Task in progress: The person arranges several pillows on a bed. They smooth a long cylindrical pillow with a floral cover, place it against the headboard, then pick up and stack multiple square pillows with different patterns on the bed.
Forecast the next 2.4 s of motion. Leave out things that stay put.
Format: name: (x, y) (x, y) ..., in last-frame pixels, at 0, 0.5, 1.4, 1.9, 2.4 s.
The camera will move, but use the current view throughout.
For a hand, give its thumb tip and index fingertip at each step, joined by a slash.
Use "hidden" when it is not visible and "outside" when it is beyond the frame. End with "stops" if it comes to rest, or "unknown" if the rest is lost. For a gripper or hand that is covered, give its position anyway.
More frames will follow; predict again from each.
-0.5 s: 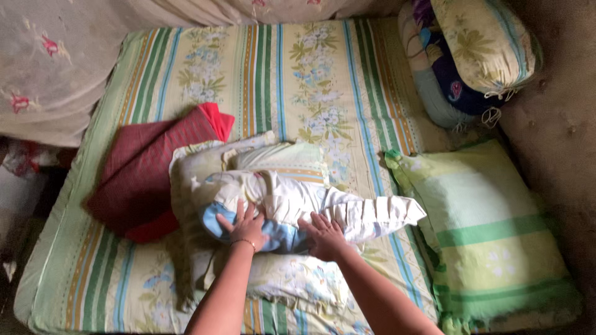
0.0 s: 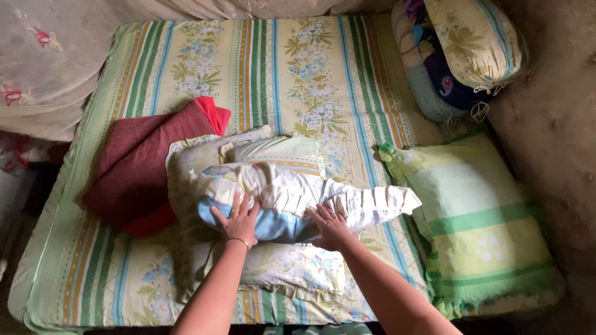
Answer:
blue and white ruffled pillow: (294, 207) (287, 202) (282, 209) (282, 213) (279, 214)
left hand: (254, 241)/(256, 206) (242, 200)/(246, 188) (238, 203)/(241, 190) (241, 227)/(248, 192) (248, 220)/(247, 187)
right hand: (314, 245)/(308, 209) (319, 216)/(317, 201) (261, 207)/(272, 178) (277, 213)/(300, 213) (298, 224)/(314, 207)

